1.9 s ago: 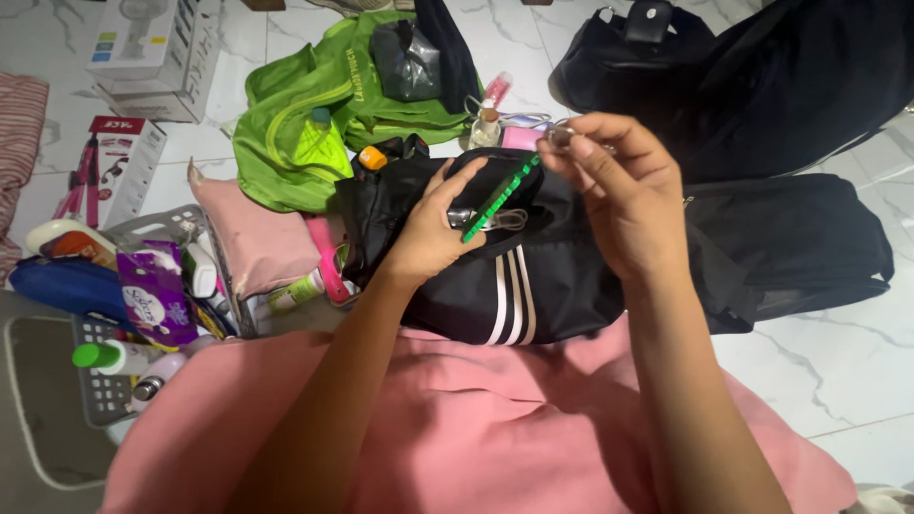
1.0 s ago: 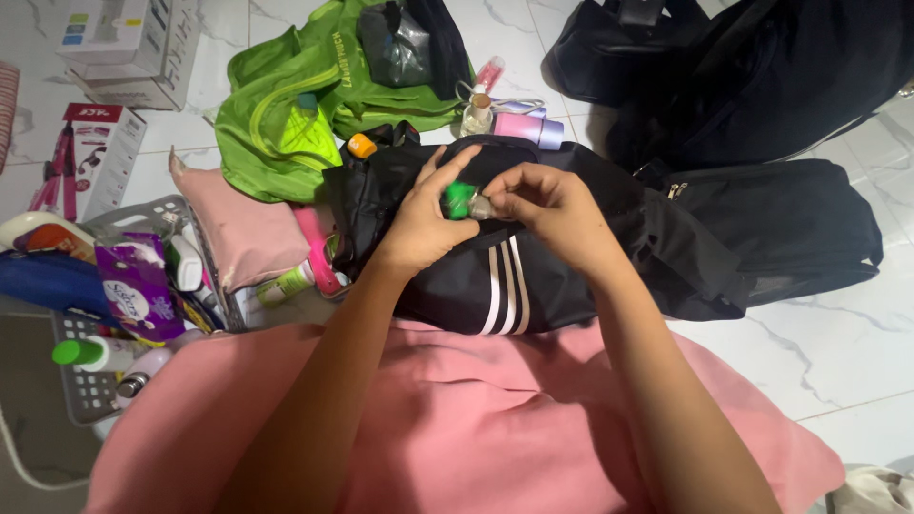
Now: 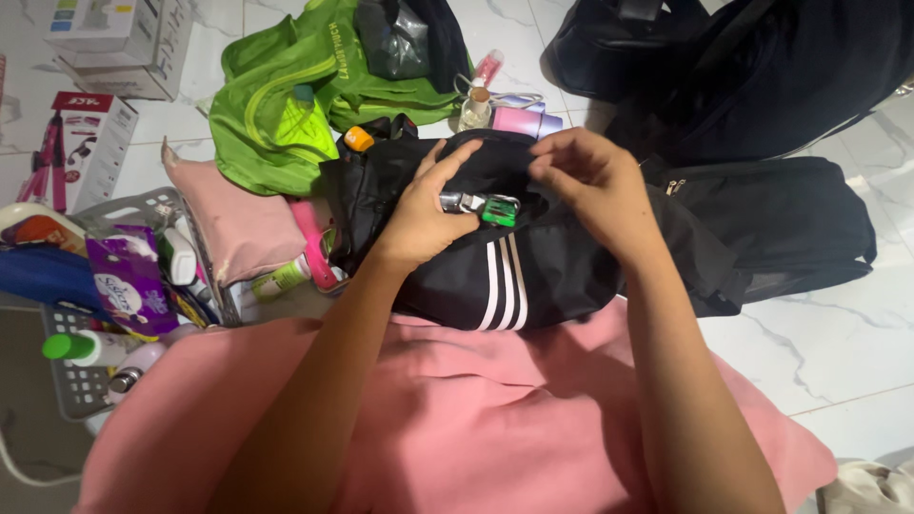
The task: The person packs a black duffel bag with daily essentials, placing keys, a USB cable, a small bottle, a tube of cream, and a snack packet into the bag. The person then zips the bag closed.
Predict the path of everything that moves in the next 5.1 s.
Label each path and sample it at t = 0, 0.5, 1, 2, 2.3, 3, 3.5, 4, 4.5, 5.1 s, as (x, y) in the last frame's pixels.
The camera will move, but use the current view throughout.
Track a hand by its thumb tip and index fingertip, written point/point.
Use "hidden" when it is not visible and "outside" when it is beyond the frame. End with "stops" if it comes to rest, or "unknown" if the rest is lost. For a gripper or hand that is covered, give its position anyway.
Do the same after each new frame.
green lettered keychain with keys: (500, 211) (494, 223) (481, 224) (494, 197) (490, 198) (495, 207) (498, 203) (496, 219) (487, 207) (496, 193)
left hand: (471, 223)/(476, 142) (471, 225)/(479, 143) (473, 220)/(472, 143) (477, 212)/(464, 136) (470, 216)/(462, 137) (465, 220)/(485, 148) (466, 206)/(481, 146) (472, 231)/(497, 161) (477, 230)/(505, 163) (477, 224)/(497, 156)
right hand: (538, 172)/(532, 161) (515, 222)/(493, 208) (494, 204)/(485, 192) (728, 175)/(733, 153) (699, 185)/(692, 168) (520, 241)/(524, 190) (518, 231)/(537, 142) (516, 239)/(494, 204) (512, 229)/(498, 193) (523, 190)/(517, 175)

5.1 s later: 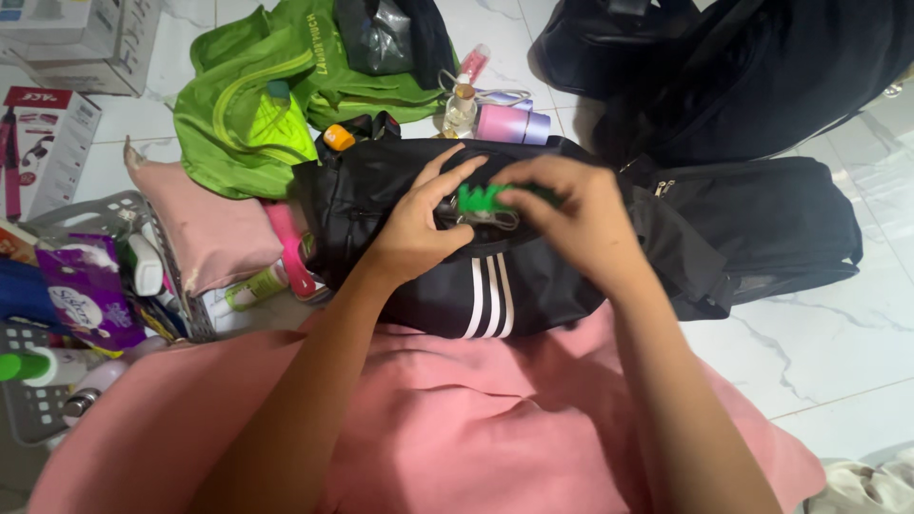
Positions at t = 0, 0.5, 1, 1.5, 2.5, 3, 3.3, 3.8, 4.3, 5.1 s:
small black mesh pouch: (483, 203) (487, 194) (488, 195) (489, 200) (482, 199) (490, 198) (491, 195) (493, 199) (480, 200) (509, 215)
left hand: (463, 231)/(483, 161) (477, 209)/(476, 156) (478, 197)/(475, 170) (459, 178)/(445, 157) (471, 195)/(454, 168) (494, 205)/(484, 164) (481, 205)/(481, 171) (473, 209)/(473, 171) (483, 205)/(478, 184) (507, 208)/(497, 172)
right hand: (511, 198)/(505, 182) (548, 225)/(556, 149) (528, 201)/(531, 190) (533, 222)/(531, 199) (531, 193)/(529, 208) (548, 164)/(541, 198) (543, 155)/(537, 180) (535, 165)/(535, 161) (463, 222)/(478, 215) (523, 211)/(550, 211)

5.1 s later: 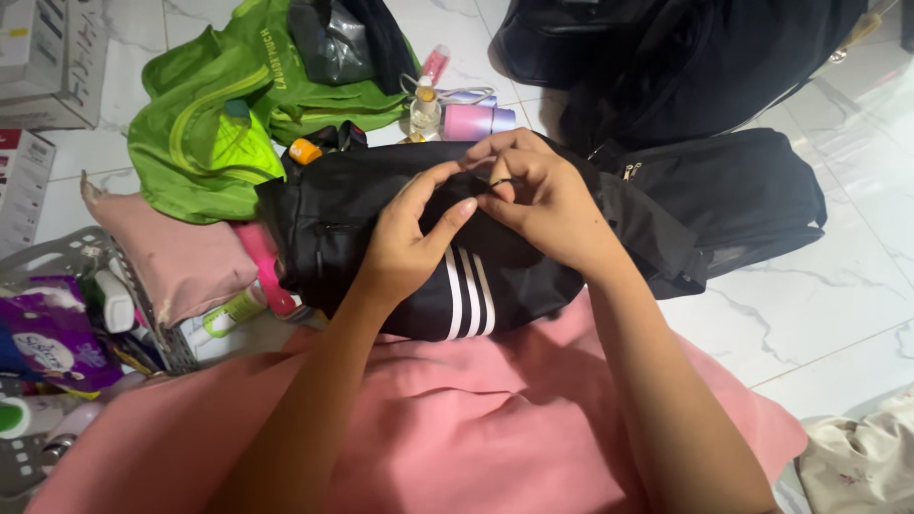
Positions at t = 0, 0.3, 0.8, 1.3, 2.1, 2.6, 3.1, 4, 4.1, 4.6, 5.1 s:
green lettered keychain with keys: hidden hidden (429, 198) (425, 201) (417, 205) (433, 155) (429, 168) hidden hidden hidden hidden
small black mesh pouch: (471, 211) (472, 223) (427, 195) (453, 210) (433, 205) (449, 158) (433, 181) (711, 173) (703, 175) (697, 189) (681, 183)
left hand: (468, 204)/(456, 169) (471, 209)/(462, 188) (397, 158)/(390, 149) (450, 195)/(443, 167) (399, 151)/(405, 150) (360, 151)/(373, 134) (381, 160)/(396, 145) (361, 153)/(384, 142) (363, 153)/(384, 140) (357, 155)/(378, 138) (330, 152)/(345, 129)
right hand: (485, 205)/(510, 204) (486, 198)/(511, 201) (513, 161)/(528, 182) (519, 141)/(504, 161) (521, 149)/(499, 134) (510, 141)/(478, 140) (483, 160)/(466, 161) (732, 189)/(711, 185) (727, 192)/(712, 197) (709, 202)/(743, 215) (716, 139)/(814, 131)

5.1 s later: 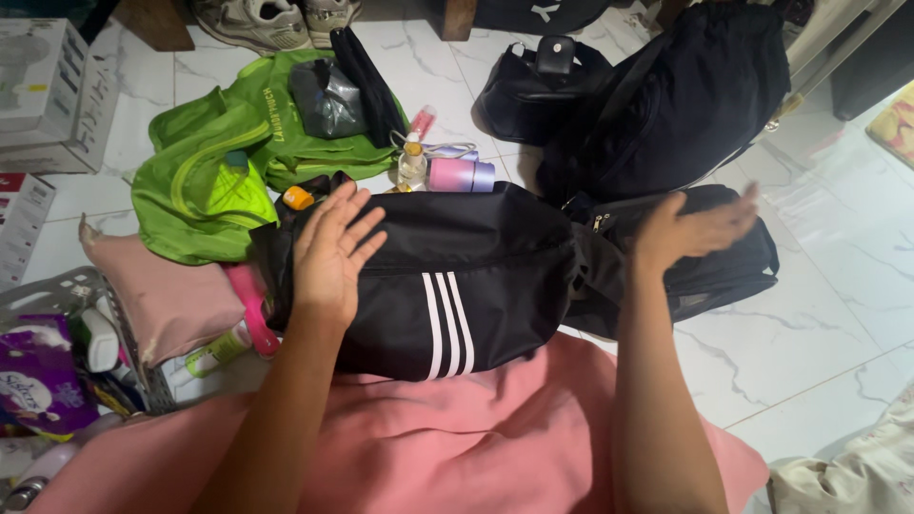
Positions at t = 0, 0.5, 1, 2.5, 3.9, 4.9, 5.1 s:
larger black zip pouch: (368, 86) (368, 86) (368, 86) (476, 200) (496, 289) (473, 290) (478, 285)
left hand: (335, 205)/(349, 185) (360, 206)/(352, 177) (418, 270)/(403, 220) (416, 273)/(409, 238) (465, 286)/(479, 265) (451, 268)/(428, 273) (452, 266)/(425, 282)
right hand: (679, 200)/(760, 197) (465, 212)/(491, 172) (409, 206)/(419, 176) (522, 221)/(532, 207) (517, 250)/(529, 233) (506, 230)/(513, 227) (529, 212)/(534, 212)

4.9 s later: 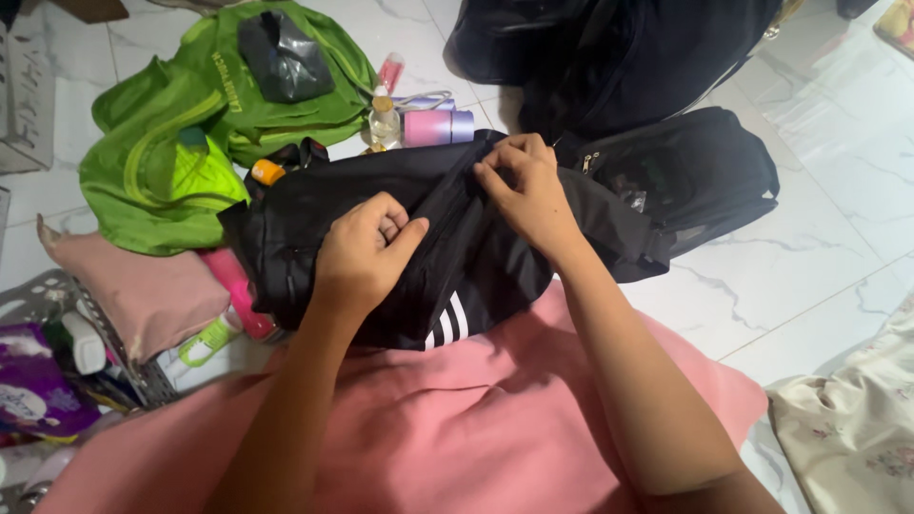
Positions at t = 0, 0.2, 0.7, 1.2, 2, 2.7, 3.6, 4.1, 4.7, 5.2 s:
larger black zip pouch: (446, 246) (450, 239) (441, 205) (421, 258) (429, 238) (400, 205) (394, 201) (410, 218) (404, 204) (378, 201)
green printed wipes packet: hidden hidden hidden hidden hidden hidden (430, 212) (406, 252) (483, 147) (474, 101)
left hand: (421, 224)/(398, 233) (423, 222)/(396, 243) (403, 213)/(399, 228) (403, 231)/(392, 235) (398, 215)/(381, 227) (345, 182)/(334, 183) (394, 237)/(350, 159) (404, 289)/(372, 161) (394, 260)/(372, 165) (385, 245)/(359, 152)
right hand: (479, 174)/(487, 170) (502, 151)/(508, 151) (388, 262)/(391, 247) (405, 239)/(414, 229) (403, 368)/(404, 353) (483, 233)/(460, 220) (476, 196)/(448, 187) (439, 229)/(423, 222) (498, 146)/(487, 147) (505, 140)/(495, 121)

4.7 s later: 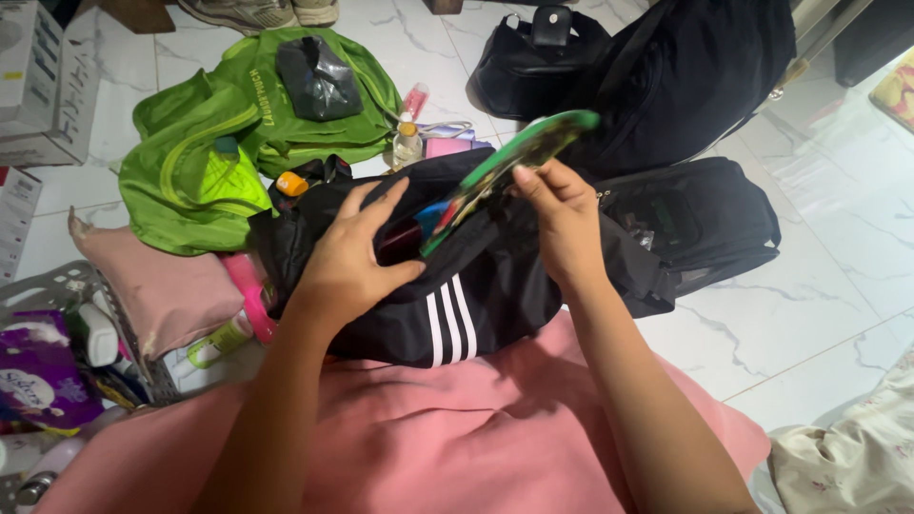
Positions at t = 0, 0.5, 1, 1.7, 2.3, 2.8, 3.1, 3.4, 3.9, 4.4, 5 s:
larger black zip pouch: (428, 221) (403, 218) (390, 233) (395, 267) (412, 197) (397, 185) (403, 188) (407, 188) (405, 196) (418, 213) (428, 240)
green printed wipes packet: (507, 174) (505, 132) (477, 143) (437, 202) (555, 127) (519, 198) (507, 234) (503, 235) (506, 250) stops
left hand: (414, 274)/(401, 183) (406, 259)/(391, 170) (408, 253)/(389, 168) (402, 254)/(388, 164) (403, 238)/(385, 158) (374, 237)/(351, 149) (380, 237)/(356, 148) (382, 240)/(359, 147) (385, 252)/(364, 149) (404, 266)/(379, 154) (420, 283)/(422, 168)
right hand: (520, 175)/(510, 174) (528, 169)/(520, 151) (488, 190)/(506, 174) (499, 230)/(479, 200) (582, 150)/(571, 150) (544, 192)/(537, 193) (532, 226)/(543, 219) (521, 226)/(543, 197) (461, 189)/(451, 162) (469, 242)/(460, 240) (442, 253)/(425, 215)

